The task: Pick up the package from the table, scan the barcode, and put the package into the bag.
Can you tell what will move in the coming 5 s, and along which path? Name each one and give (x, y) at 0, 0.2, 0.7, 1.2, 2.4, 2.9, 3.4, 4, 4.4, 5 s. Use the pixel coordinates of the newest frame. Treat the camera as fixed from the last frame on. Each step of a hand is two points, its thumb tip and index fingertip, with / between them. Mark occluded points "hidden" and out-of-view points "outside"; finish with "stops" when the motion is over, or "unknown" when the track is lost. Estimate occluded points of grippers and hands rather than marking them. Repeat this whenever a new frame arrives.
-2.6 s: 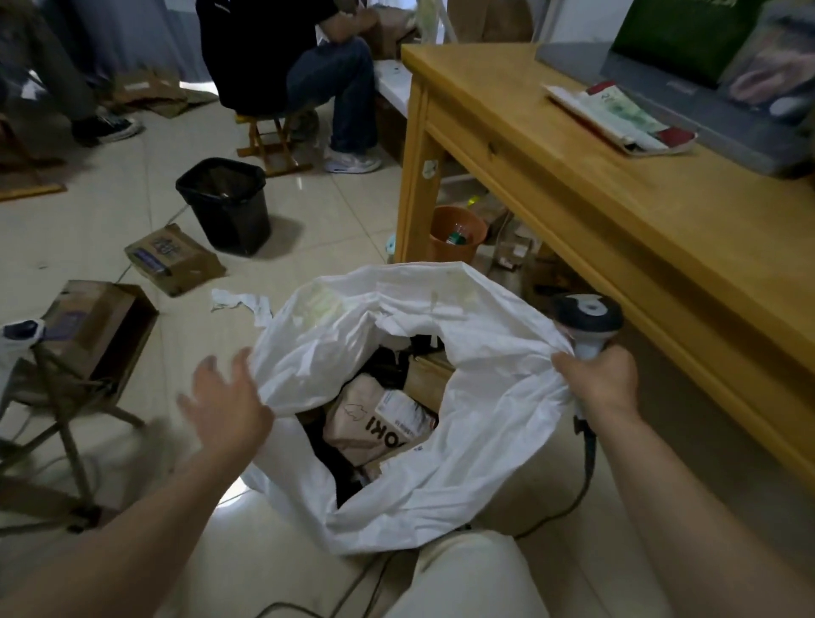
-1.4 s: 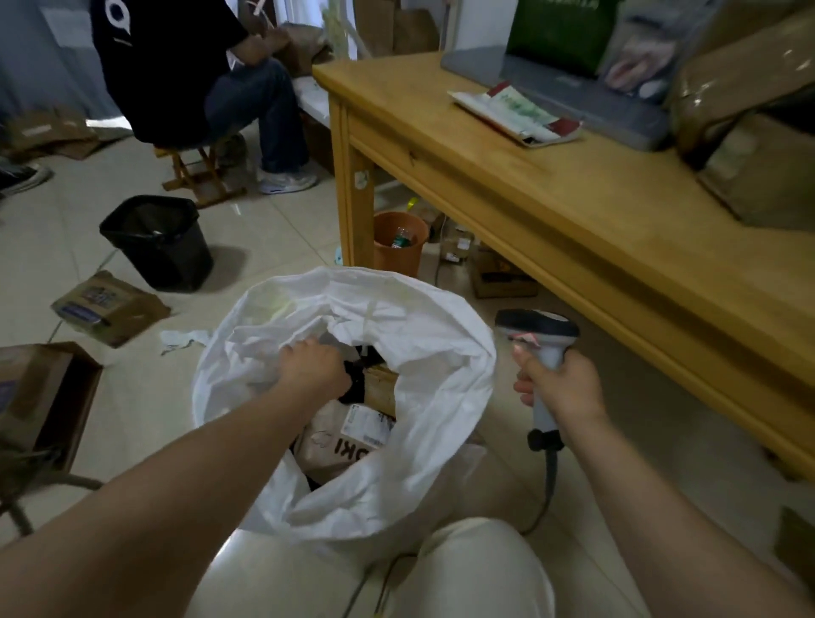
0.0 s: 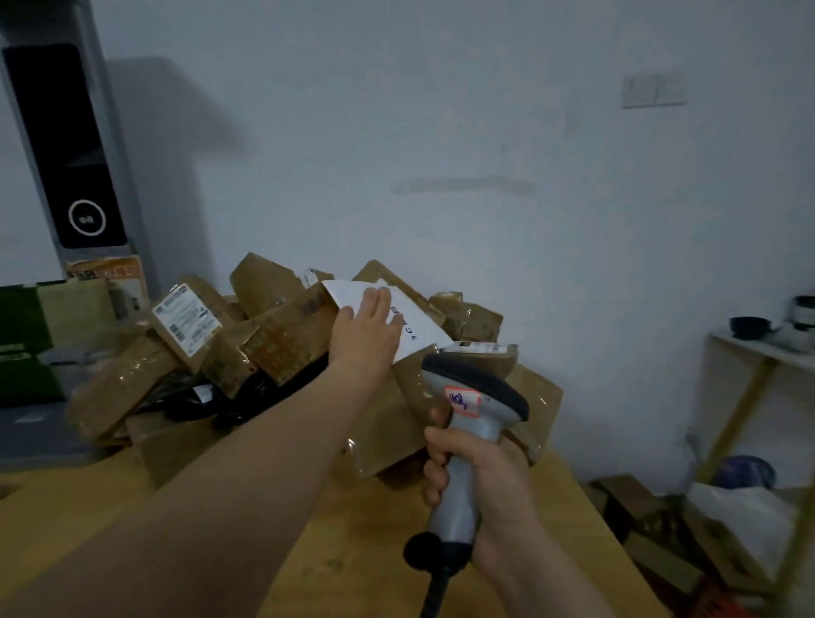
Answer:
gray barcode scanner: (466, 440) (459, 444) (356, 581) outside outside outside outside outside outside outside
white padded mailer: (392, 319) (388, 301) (254, 266) outside outside outside outside outside hidden hidden
left hand: (384, 343)/(396, 304) (366, 318)/(374, 302) (180, 276)/(187, 276) outside outside outside outside outside unknown
right hand: (415, 440)/(421, 424) (411, 449)/(415, 430) (282, 581)/(298, 614) outside outside outside outside outside outside outside

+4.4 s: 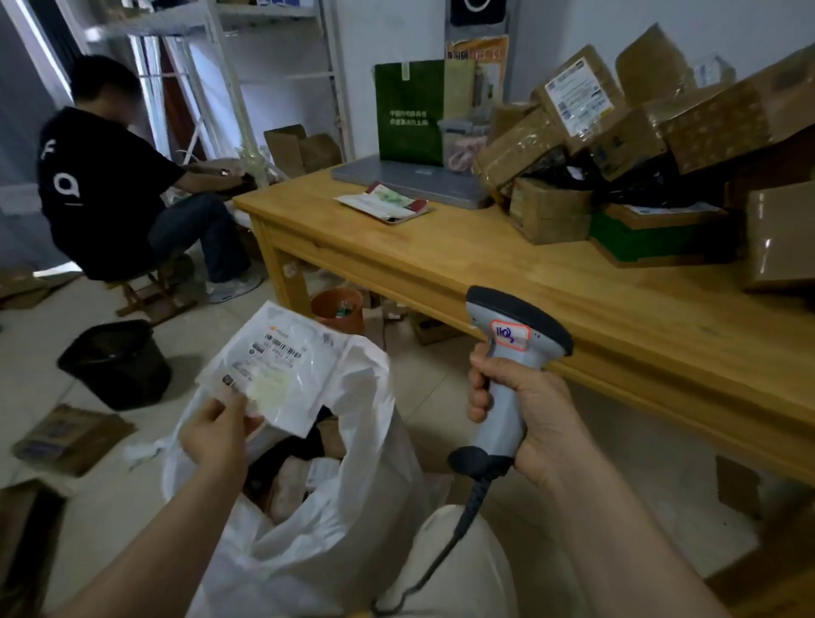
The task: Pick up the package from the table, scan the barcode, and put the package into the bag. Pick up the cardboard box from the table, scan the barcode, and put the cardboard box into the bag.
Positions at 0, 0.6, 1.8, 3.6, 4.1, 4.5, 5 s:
gray barcode scanner: (511, 370) (528, 363) outside (565, 351) (547, 353) (530, 351) (449, 387)
white padded mailer: (276, 367) hidden hidden (298, 472) stops
small patterned cardboard box: (741, 115) (741, 115) (781, 119) (464, 279) (380, 343) (327, 383) (273, 424)
left hand: (242, 399)/(242, 401) (352, 365)/(328, 358) (757, 177)/(747, 81) (425, 302)/(495, 190) unknown
right hand: (463, 365)/(471, 357) (480, 355)/(488, 351) outside/(802, 270) (531, 375)/(555, 369) (523, 380)/(548, 379) (500, 385)/(518, 373) (422, 412)/(430, 402)

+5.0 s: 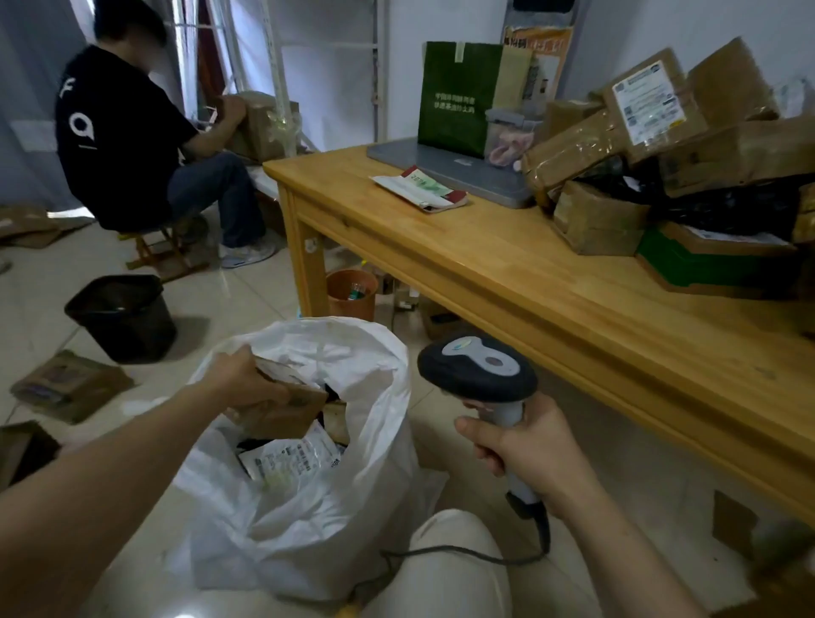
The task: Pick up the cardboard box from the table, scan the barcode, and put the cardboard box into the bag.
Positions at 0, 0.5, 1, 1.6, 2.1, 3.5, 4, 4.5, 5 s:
gray barcode scanner: (492, 398) (501, 389) (729, 356) outside outside (790, 395) (718, 397) (665, 382) (652, 382)
small patterned cardboard box: (285, 404) hidden hidden hidden hidden hidden (344, 442) stops
oblong taped cardboard box: (732, 157) (732, 157) (732, 157) (760, 152) (702, 191) (604, 227) (551, 263) (515, 281) (508, 282)
left hand: (294, 390)/(252, 354) (347, 359)/(296, 323) (623, 276)/(597, 220) (746, 191)/(743, 95) (671, 253)/(692, 171) (572, 274)/(544, 260) (574, 185)/(537, 192) (574, 208)/(529, 203) (558, 207)/(516, 202)
right hand: (460, 421)/(468, 411) (464, 406)/(469, 404) (673, 338)/(676, 345) (775, 277)/(772, 281) (789, 319)/(785, 323) (717, 372)/(718, 386) (656, 415)/(675, 423) (621, 409)/(641, 411) (611, 407)/(636, 416)

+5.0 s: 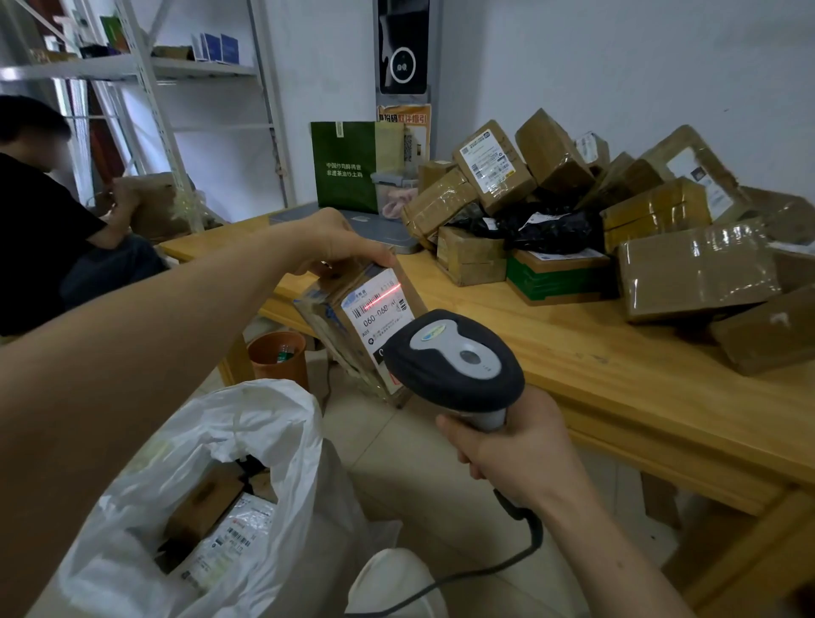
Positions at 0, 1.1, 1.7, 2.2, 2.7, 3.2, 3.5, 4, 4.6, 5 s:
gray barcode scanner: (465, 386) (346, 435) (409, 419) (665, 390) outside outside outside (763, 444) (470, 420) (446, 418)
oblong taped cardboard box: (364, 325) (182, 506) (214, 501) stops
flat cardboard box with handwriting: (768, 331) (768, 331) (768, 331) (768, 331) outside outside (769, 357) (633, 326) (370, 366) (348, 376)
left hand: (398, 257)/(369, 257) (186, 456)/(151, 485) (323, 402)/(289, 368) (582, 329)/(555, 272) outside outside/(776, 297) (756, 333)/(697, 311) (602, 280)/(584, 283) (410, 279)/(387, 277) (382, 285)/(358, 282)
right hand: (441, 413)/(456, 416) (328, 469)/(335, 479) (377, 439)/(387, 449) (608, 385)/(625, 388) outside outside outside (687, 440)/(704, 447) (453, 465)/(464, 464) (435, 457)/(448, 456)

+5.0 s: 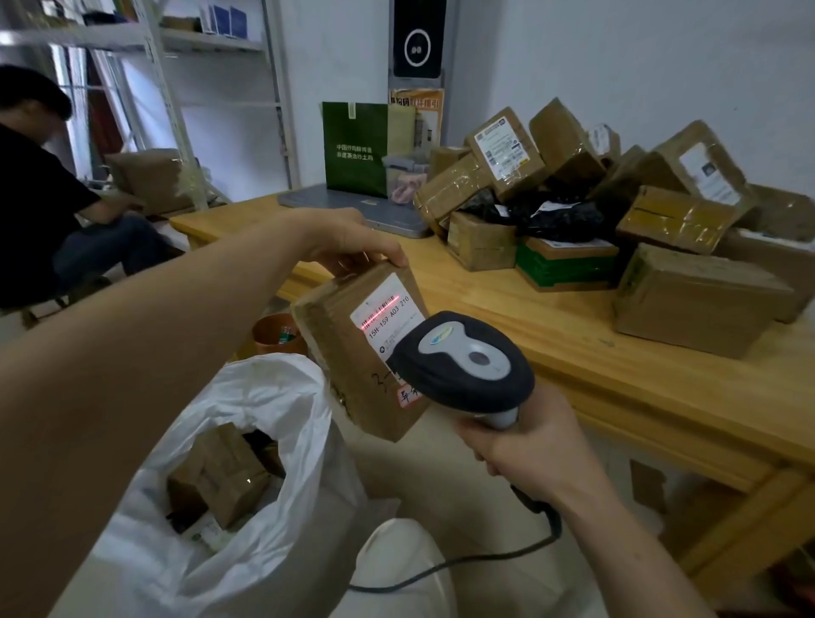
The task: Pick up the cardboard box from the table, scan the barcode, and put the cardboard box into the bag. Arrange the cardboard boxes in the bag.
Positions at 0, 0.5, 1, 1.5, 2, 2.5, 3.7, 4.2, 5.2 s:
gray barcode scanner: (474, 385) (462, 379) (471, 396) (341, 381) (270, 394) (259, 395) (231, 410) (257, 440) (677, 329)
large white woven sack: (236, 491) (236, 491) (236, 491) (202, 481) (247, 474) (239, 453) (236, 452) (237, 443) (337, 387)
flat cardboard box with handwriting: (365, 350) (353, 353) (350, 370) (259, 396) (243, 420) (203, 430) (208, 444) (221, 447) (221, 447)
left hand: (407, 261)/(383, 258) (392, 261)/(368, 257) (312, 302)/(308, 317) (180, 371)/(173, 387) (108, 494)/(94, 522) (74, 486)/(73, 492) (114, 471)/(108, 478) (161, 451)/(100, 444) (582, 309)/(563, 271)
right hand: (463, 421)/(475, 420) (452, 417)/(463, 413) (436, 386)/(447, 381) (298, 393)/(324, 386) (254, 423)/(282, 394) (224, 427)/(249, 401) (215, 438)/(242, 420) (234, 445)/(245, 453) (625, 325)/(632, 326)

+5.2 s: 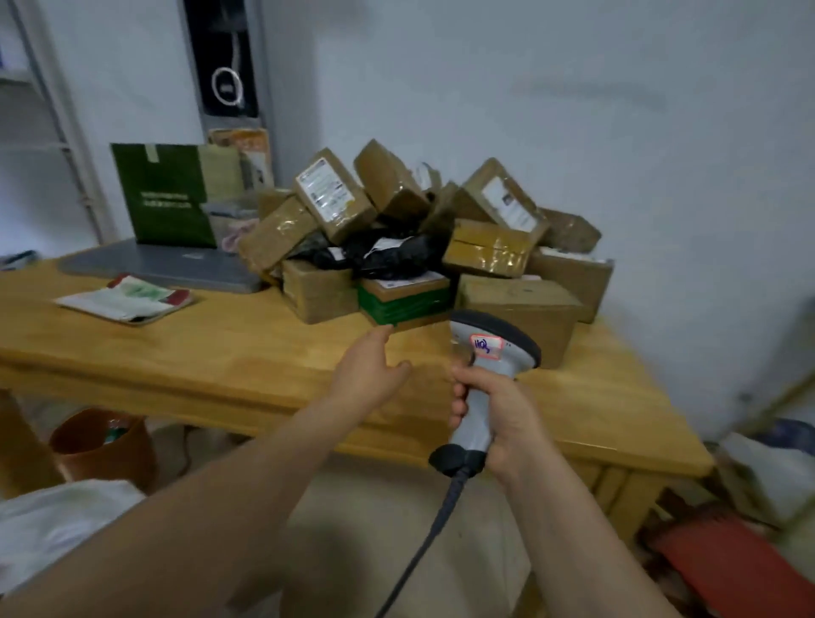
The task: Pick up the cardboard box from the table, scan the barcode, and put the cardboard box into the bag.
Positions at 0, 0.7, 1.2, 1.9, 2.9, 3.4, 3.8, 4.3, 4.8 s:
gray barcode scanner: (488, 372) (637, 384) (648, 393) (586, 426) (402, 380) (386, 383) (369, 382) (240, 460) (172, 519)
cardboard box with green lettering: (528, 312) (546, 326) (560, 374) (527, 386) (289, 302) (270, 305) (243, 312) outside outside
left hand: (410, 358)/(388, 318) (509, 335)/(507, 280) (515, 351)/(488, 334) (523, 376)/(505, 408) (276, 254)/(269, 223) (261, 259)/(246, 226) (239, 261)/(232, 237) outside outside
right hand: (442, 377)/(449, 377) (588, 381)/(597, 376) (609, 374)/(632, 374) (544, 406)/(569, 406) (358, 420)/(379, 405) (345, 421)/(363, 410) (325, 422)/(345, 405) (195, 487)/(202, 499) (135, 550)/(139, 563)

